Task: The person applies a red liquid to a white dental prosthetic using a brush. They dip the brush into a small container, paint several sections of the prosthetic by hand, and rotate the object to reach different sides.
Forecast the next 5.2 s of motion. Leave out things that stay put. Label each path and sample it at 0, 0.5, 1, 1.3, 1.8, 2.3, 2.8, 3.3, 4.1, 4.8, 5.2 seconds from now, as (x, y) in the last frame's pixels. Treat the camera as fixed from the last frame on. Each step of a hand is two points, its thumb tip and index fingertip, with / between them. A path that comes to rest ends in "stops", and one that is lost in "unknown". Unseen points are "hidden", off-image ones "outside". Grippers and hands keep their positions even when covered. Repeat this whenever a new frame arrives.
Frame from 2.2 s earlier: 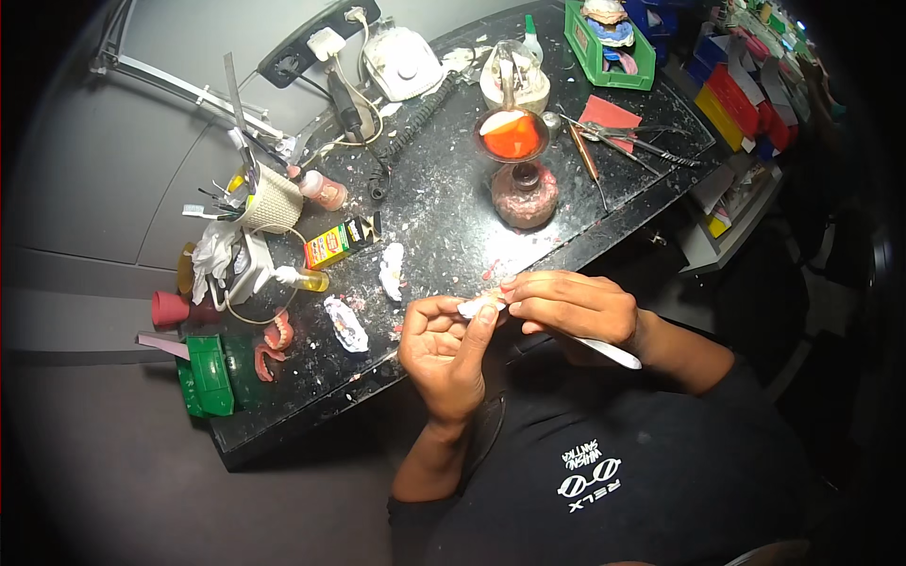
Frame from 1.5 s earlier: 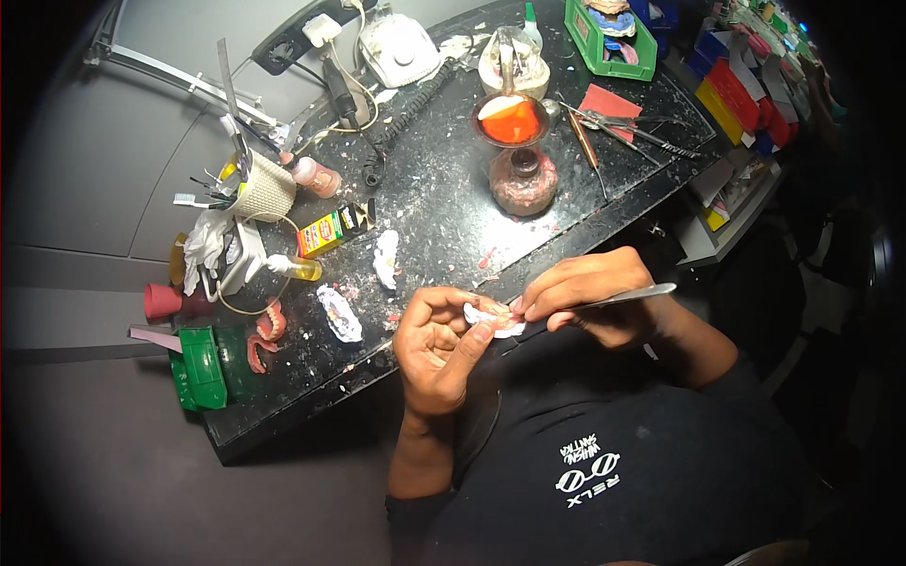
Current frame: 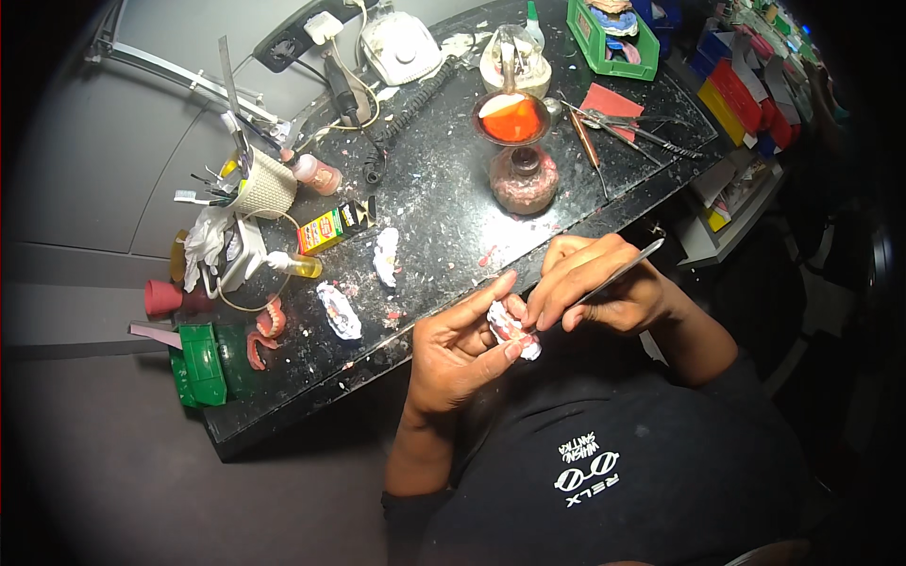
white dental model with pink wax: (512, 330) (513, 328) (490, 282) (486, 286) (479, 285) (476, 288) (481, 295) (491, 291) (444, 284) (434, 272) (433, 273)
slim silver metal carving tool: (602, 286) (599, 282) (594, 247) (588, 291) (590, 321) (590, 325) (593, 315) (587, 293) (639, 173) (577, 183) (577, 183)
left hand: (515, 344)/(507, 273) (512, 344)/(513, 268) (495, 291)/(471, 240) (496, 293)/(471, 242) (491, 294)/(454, 241) (491, 294)/(451, 244) (492, 307)/(468, 246) (493, 302)/(481, 242) (452, 297)/(427, 240) (450, 278)/(400, 234) (452, 278)/(402, 235)
right hand: (568, 337)/(551, 321) (567, 319)/(543, 308) (557, 243)/(536, 234) (535, 290)/(516, 262) (530, 311)/(522, 289) (526, 311)/(517, 292) (535, 312)/(522, 299) (538, 299)/(526, 283) (614, 177)/(617, 196) (554, 223)/(565, 211) (512, 256)/(506, 252)

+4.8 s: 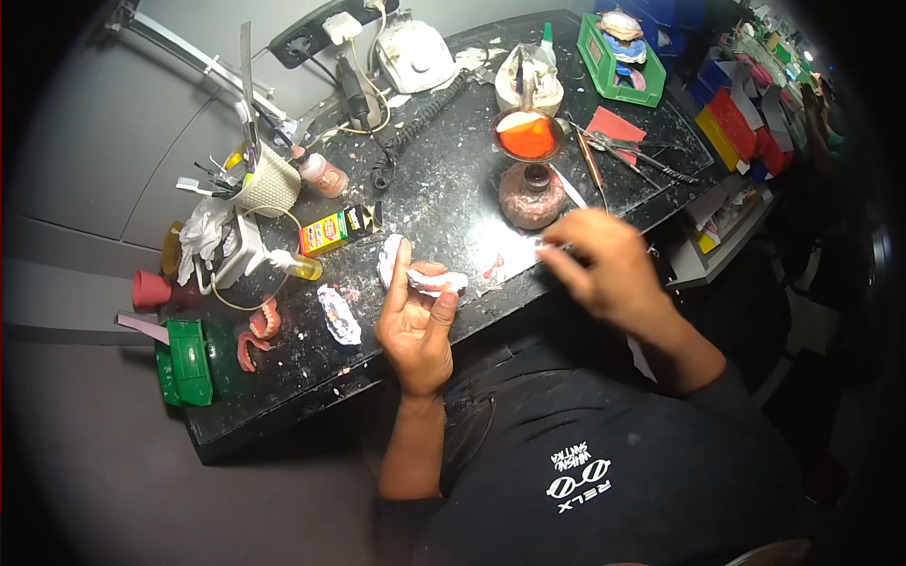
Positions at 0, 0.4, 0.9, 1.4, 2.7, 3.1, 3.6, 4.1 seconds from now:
white dental model with pink wax: (437, 282) (437, 282) (435, 283) (441, 284) (456, 254) (461, 242) (471, 253) (482, 256)
wooden-handled wax knife: (590, 163) (590, 163) (590, 163) (609, 181) (625, 157) (626, 155) (625, 163) (578, 235)
left hand: (454, 288)/(405, 242) (456, 288)/(406, 242) (453, 286)/(407, 242) (453, 287)/(417, 249) (463, 259)/(428, 215) (468, 247)/(450, 201) (500, 271)/(454, 206) (506, 283)/(473, 213)
right hand: (558, 239)/(568, 228) (514, 269)/(509, 265) (585, 105)/(579, 93) (591, 158)/(598, 164) (626, 157)/(623, 142) (635, 156)/(630, 138) (641, 163)/(634, 144) (592, 237)/(586, 217)

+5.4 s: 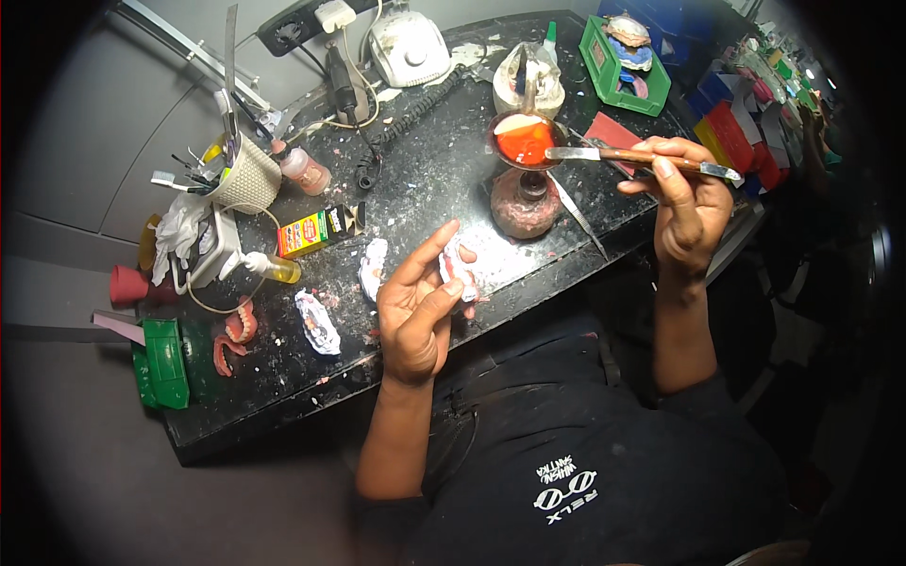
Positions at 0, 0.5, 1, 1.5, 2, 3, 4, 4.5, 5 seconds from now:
white dental model with pink wax: (457, 269) (477, 271) (481, 274) (481, 274) (470, 270) (473, 271) (480, 279) stops
wooden-handled wax knife: (637, 158) (611, 231) (579, 256) (586, 266) (631, 183) (629, 171) (575, 233) (575, 240) (588, 238)
left hand: (454, 278)/(447, 219) (504, 299)/(475, 225) (505, 301)/(478, 226) (503, 299)/(476, 226) (479, 284)/(462, 222) (504, 303)/(467, 223) (509, 308)/(480, 230) stops
right hand: (663, 160)/(657, 142) (627, 229)/(624, 209) (581, 263)/(581, 239) (584, 271)/(585, 249) (647, 186)/(642, 167) (656, 166)/(646, 150) (591, 232)/(585, 211) (587, 235)/(584, 214) (603, 230)/(599, 209)

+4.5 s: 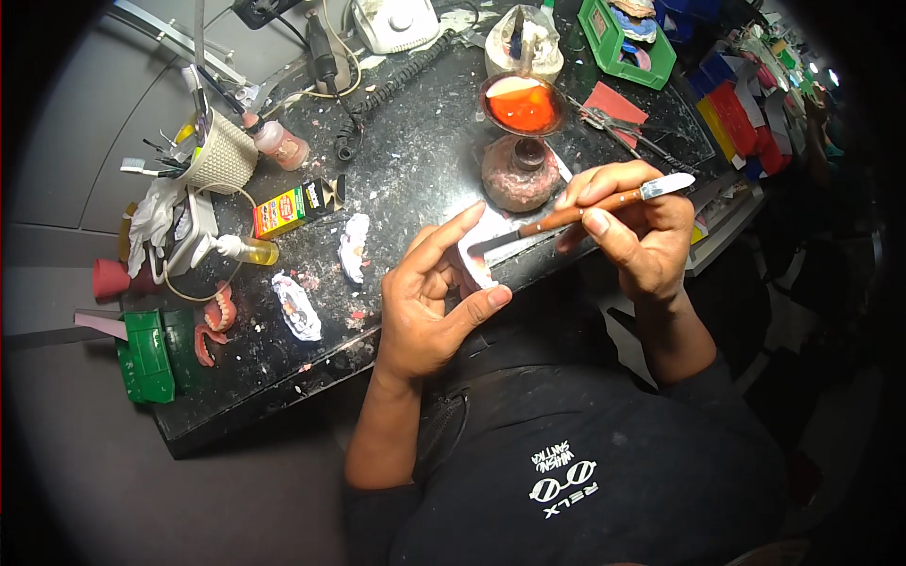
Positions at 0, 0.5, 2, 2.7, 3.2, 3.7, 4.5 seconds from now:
white dental model with pink wax: (476, 258) (476, 254) (458, 250) (465, 235) (461, 240) stops
wooden-handled wax knife: (578, 215) (592, 214) (580, 249) (631, 167) (647, 138) (590, 230) (618, 206)
left hand: (506, 292)/(472, 206) (508, 286)/(475, 204) (492, 267)/(452, 200) (492, 266)/(446, 191) stops
right hand: (591, 210)/(588, 187) (609, 206)/(605, 182) (561, 244)/(580, 216) (652, 166)/(651, 144) (660, 140)/(663, 118) (582, 229)/(591, 199) (620, 203)/(621, 176)

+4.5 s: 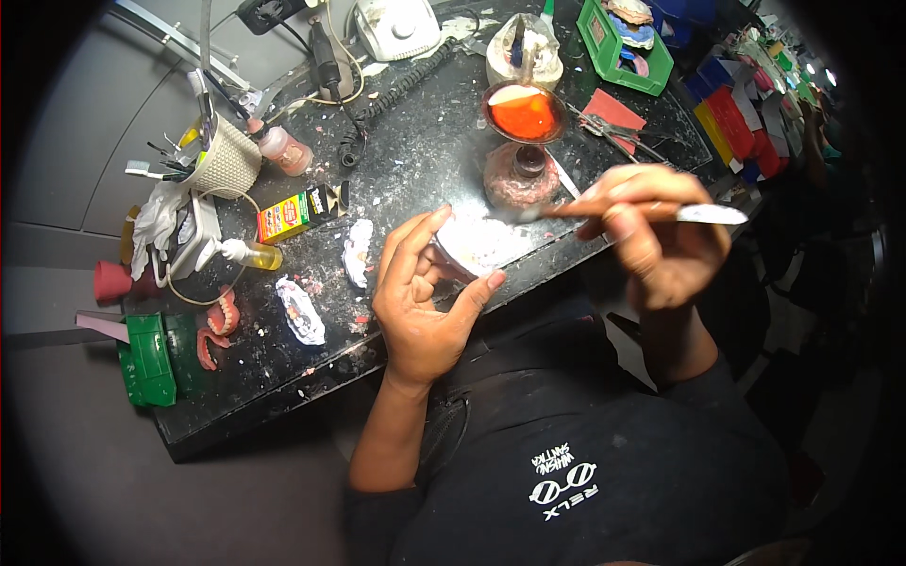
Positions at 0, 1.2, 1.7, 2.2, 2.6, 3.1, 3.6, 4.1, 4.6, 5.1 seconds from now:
wooden-handled wax knife: (616, 211) (582, 259) (583, 263) (583, 242) (576, 218) (577, 221) (582, 216) (628, 146) (597, 207) (580, 218)
left hand: (492, 274)/(446, 205) (503, 273)/(459, 210) (503, 276)/(459, 211) (502, 281)/(459, 211) (507, 286)/(462, 215) (503, 286)/(462, 215) (502, 285)/(459, 214) (502, 284)/(457, 212) (508, 287)/(465, 211) (511, 291)/(466, 212)
right hand: (618, 208)/(619, 182) (568, 253)/(575, 230) (573, 260)/(577, 236) (589, 245)/(587, 222) (593, 215)/(589, 196) (598, 209)/(589, 187) (611, 202)/(598, 186) (654, 143)/(643, 125) (630, 189)/(615, 173) (607, 205)/(593, 189)

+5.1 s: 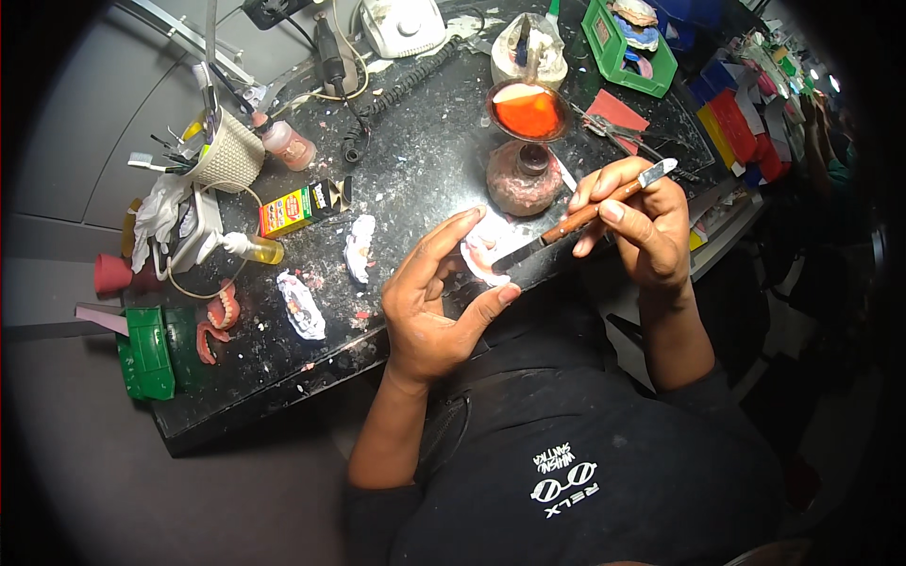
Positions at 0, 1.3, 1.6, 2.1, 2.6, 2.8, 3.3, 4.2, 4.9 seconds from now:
wooden-handled wax knife: (582, 216) (650, 146) (623, 237) (595, 266) (597, 269) (594, 268) (638, 174) (610, 237) (592, 236)
left hand: (512, 289)/(469, 209) (500, 277)/(462, 208) (500, 278)/(464, 206) (501, 278)/(466, 206) (499, 279)/(463, 207) (496, 279)/(457, 206) (497, 281)/(456, 206) (502, 284)/(464, 210) (504, 288)/(468, 212)
right hand: (609, 204)/(595, 188) (663, 149)/(664, 125) (635, 240)/(638, 213) (593, 271)/(592, 250) (602, 273)/(605, 252) (601, 269)/(602, 251) (664, 180)/(657, 159) (642, 231)/(639, 207) (617, 235)/(612, 214)

